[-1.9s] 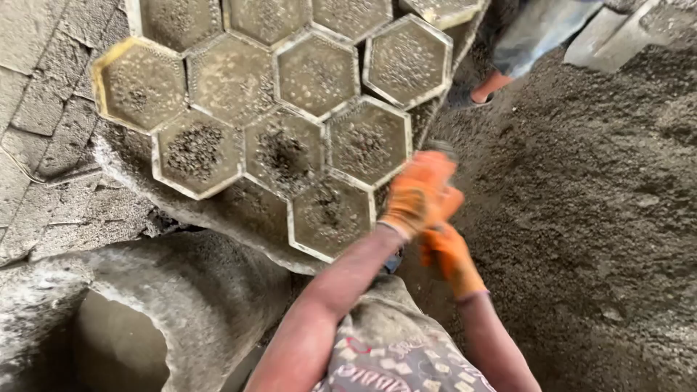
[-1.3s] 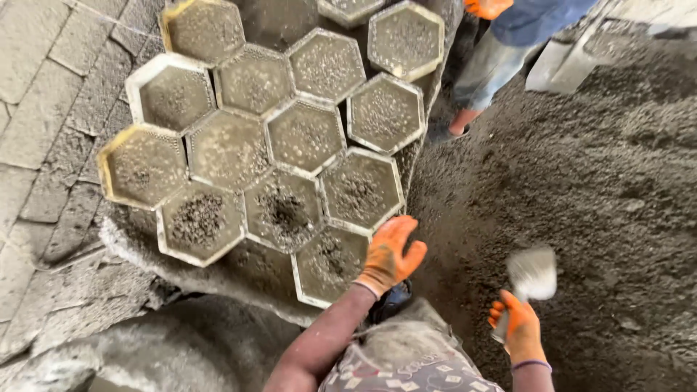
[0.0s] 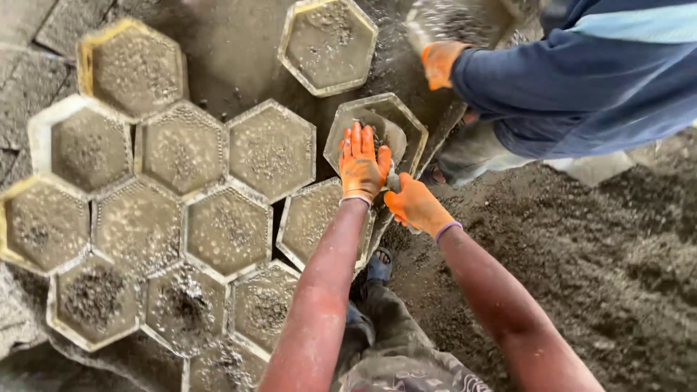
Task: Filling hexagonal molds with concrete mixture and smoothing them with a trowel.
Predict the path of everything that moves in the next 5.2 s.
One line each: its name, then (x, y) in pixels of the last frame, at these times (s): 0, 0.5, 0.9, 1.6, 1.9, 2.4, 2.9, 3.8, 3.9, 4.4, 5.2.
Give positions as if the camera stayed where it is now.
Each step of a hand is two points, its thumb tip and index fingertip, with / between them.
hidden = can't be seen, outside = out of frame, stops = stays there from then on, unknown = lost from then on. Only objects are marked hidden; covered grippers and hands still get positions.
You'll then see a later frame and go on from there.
metal trowel: (387, 147) (473, 238) (442, 237) (295, 137) (290, 145) (291, 159) (387, 206) (204, 202) (210, 189) (322, 167) (240, 156)
left hand: (383, 149)/(366, 127) (475, 245)/(474, 229) (335, 219)/(327, 203) (290, 150)/(267, 141) (287, 149)/(264, 140) (285, 149)/(275, 139) (400, 213)/(398, 198) (208, 292)/(190, 285) (206, 290)/(190, 284) (248, 206)/(235, 195) (231, 177)/(215, 180)
right hand: (384, 196)/(389, 194) (466, 272)/(465, 277) (426, 272)/(431, 275) (325, 177)/(329, 164) (320, 188)/(325, 179) (302, 197)/(308, 197) (403, 254)/(396, 254) (234, 243)/(240, 235) (237, 232)/(242, 223) (320, 212)/(324, 202) (252, 169)/(269, 172)

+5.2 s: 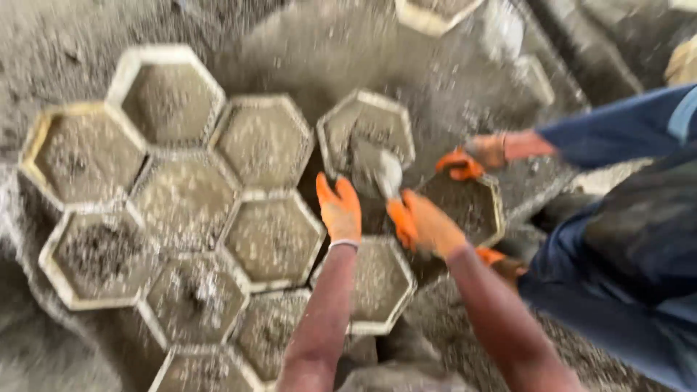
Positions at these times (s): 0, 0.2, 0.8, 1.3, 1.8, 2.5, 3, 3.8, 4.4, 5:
metal trowel: (379, 174) (395, 216) (449, 242) (442, 225) (447, 205) (441, 236) (275, 152) (205, 134) (119, 100) (316, 194)
hexagonal mold with concrete: (366, 136) (352, 152) (468, 44) stops
hexagonal mold with concrete: (367, 285) (367, 285) (367, 285) (378, 271) (391, 281) (386, 144) stops
left hand: (342, 177)/(320, 168) (328, 186)/(307, 176) (366, 217)/(361, 209) (380, 221)/(378, 218) (393, 234)/(398, 228) (364, 270)/(351, 256) (224, 199)/(196, 189) (213, 141)/(192, 128) (182, 285)/(173, 273) (211, 292)/(206, 290)
right hand: (389, 199)/(398, 206) (415, 244)/(408, 262) (430, 288)/(436, 284) (419, 273)/(422, 267) (430, 261)/(438, 248) (433, 291)/(438, 277) (294, 200)/(303, 184) (227, 175)/(238, 169) (144, 132)/(147, 116) (322, 241)/(326, 229)

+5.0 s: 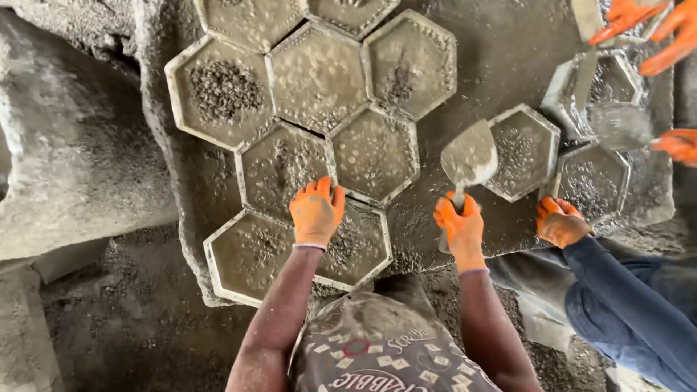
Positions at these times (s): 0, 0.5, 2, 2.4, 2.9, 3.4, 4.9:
metal trowel: (468, 163) (415, 141) (308, 33) (301, 73) (318, 16) (348, 3) (302, 2)
left hand: (338, 186)/(329, 181) (347, 186)/(331, 191) (308, 80)/(272, 64) (303, 76)/(274, 58) (268, 20)/(248, 5) (259, 105)/(237, 90) (217, 175)/(205, 159)
right hand: (446, 203)/(451, 195) (424, 190)/(433, 187) (328, 92)/(339, 77) (320, 123)/(331, 118) (329, 71)/(341, 69) (361, 59)/(377, 42) (310, 45)/(323, 51)

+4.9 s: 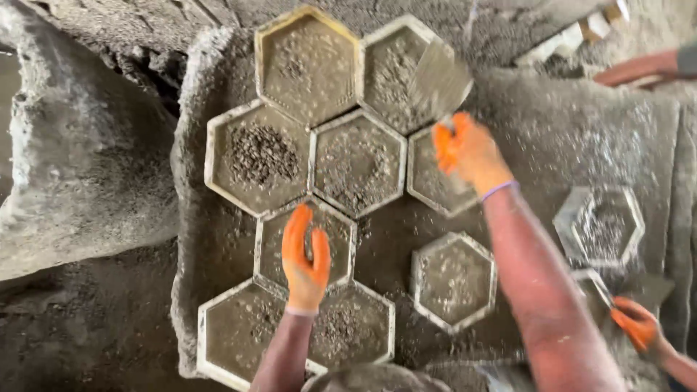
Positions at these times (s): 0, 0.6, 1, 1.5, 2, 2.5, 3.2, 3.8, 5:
metal trowel: (440, 85) (413, 87) (558, 133) (542, 154) (571, 246) (603, 349) (294, 252) (502, 257) (514, 284)
hexagonal mold with concrete: (454, 281) (454, 281) (454, 281) (454, 281) (454, 281) (479, 293) (594, 330) stops
hexagonal mold with concrete: (449, 169) (449, 169) (449, 169) (474, 166) (614, 237) stops
hexagonal mold with concrete: (348, 329) (348, 329) (348, 329) (348, 329) (348, 329) (348, 329) (348, 329) (435, 288) (558, 303)
left hand: (316, 234)/(307, 215) (367, 226)/(362, 208) (405, 221)/(401, 210) (471, 181)/(451, 165) (608, 231)/(602, 209) (469, 279)/(466, 271) (256, 378)/(252, 375) (393, 290)/(383, 284) (175, 300)/(168, 290)
right hand: (436, 128)/(441, 131) (409, 125)/(421, 134) (521, 169)/(535, 170) (530, 197)/(544, 196) unknown

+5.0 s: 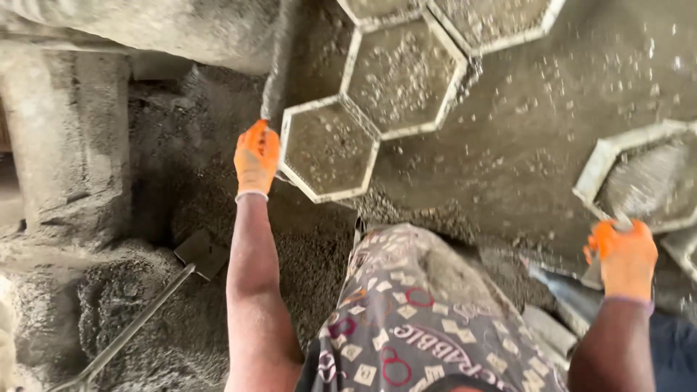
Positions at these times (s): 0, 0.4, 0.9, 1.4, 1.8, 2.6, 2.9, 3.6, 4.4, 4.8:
metal trowel: (645, 187) (600, 175) (562, 206) (591, 215) (559, 198) outside (525, 150) (395, 143) (399, 166) (486, 208)
hexagonal mold with concrete: (328, 149) (322, 148) (448, 211) (558, 202) (553, 187) (638, 144) (674, 159) stops
hexagonal mold with concrete: (403, 74) (403, 74) (403, 74) (403, 74) (403, 74) (403, 74) (403, 74) (392, 120) (405, 144) (395, 173)
left hand: (270, 130)/(265, 122) (285, 138)/(278, 129) (412, 224)/(402, 225) (528, 169)/(514, 172) (502, 207)/(490, 184) (567, 163)/(557, 151) (365, 128)/(346, 111) (365, 171)/(363, 158) (343, 145)/(337, 130) (367, 151)/(365, 136)
right hand: (597, 218)/(607, 221) (562, 225)/(571, 224) (533, 247)/(545, 244) (561, 254)/(576, 248) (533, 236)/(540, 238) (638, 216)/(649, 217) (505, 204)/(511, 197) (438, 176)/(432, 148) (416, 198)/(427, 193) (485, 254)/(489, 252)

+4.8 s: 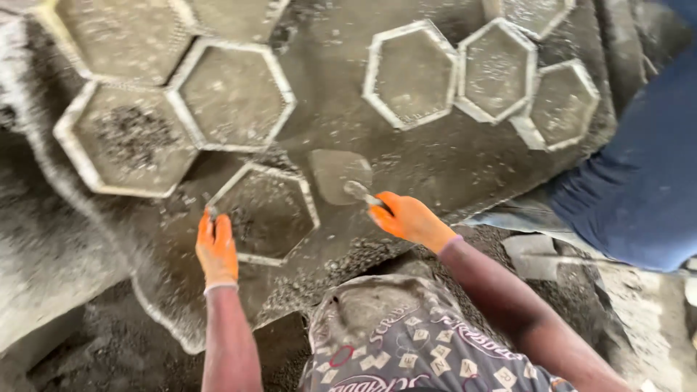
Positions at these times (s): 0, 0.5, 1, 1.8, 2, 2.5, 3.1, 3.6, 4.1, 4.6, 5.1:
metal trowel: (344, 180) (475, 178) (419, 158) (425, 147) (447, 140) (440, 128) (246, 103) (134, 82) (156, 116) (271, 35) (284, 8)
hexagonal mold with concrete: (262, 213) (451, 171) (487, 131) (487, 131) (487, 131) (487, 131) (487, 131) (487, 131) hidden hidden hidden
hexagonal mold with concrete: (231, 95) (231, 95) (218, 83) (369, 151) stops
white hexagonal mold with concrete: (231, 15) (231, 15) (231, 15) (231, 15) (231, 15) outside (273, 38) stops
hexagonal mold with gravelly concrete: (127, 138) (127, 138) (127, 138) (127, 138) (127, 138) (127, 138) (127, 138) (127, 138) (127, 138) (127, 138) (128, 112)
left hand: (227, 216)/(217, 206) (407, 174)/(416, 169) (235, 129)/(244, 138) (390, 219)/(394, 221) (275, 59)/(276, 69) (269, 16)/(287, 37) (180, 150)/(133, 150) (152, 113)/(99, 108) (146, 99)/(115, 89) (71, 112)/(33, 112) (108, 152)/(114, 157)
right hand: (372, 212)/(376, 207) (491, 221)/(478, 216) (438, 197)/(426, 192) (443, 188)/(432, 183) (462, 186)/(452, 183) (456, 167)/(446, 167) (282, 149)/(283, 141) (179, 132)/(189, 120) (187, 157)/(205, 150) (289, 99)/(291, 95) (301, 71)/(315, 64)

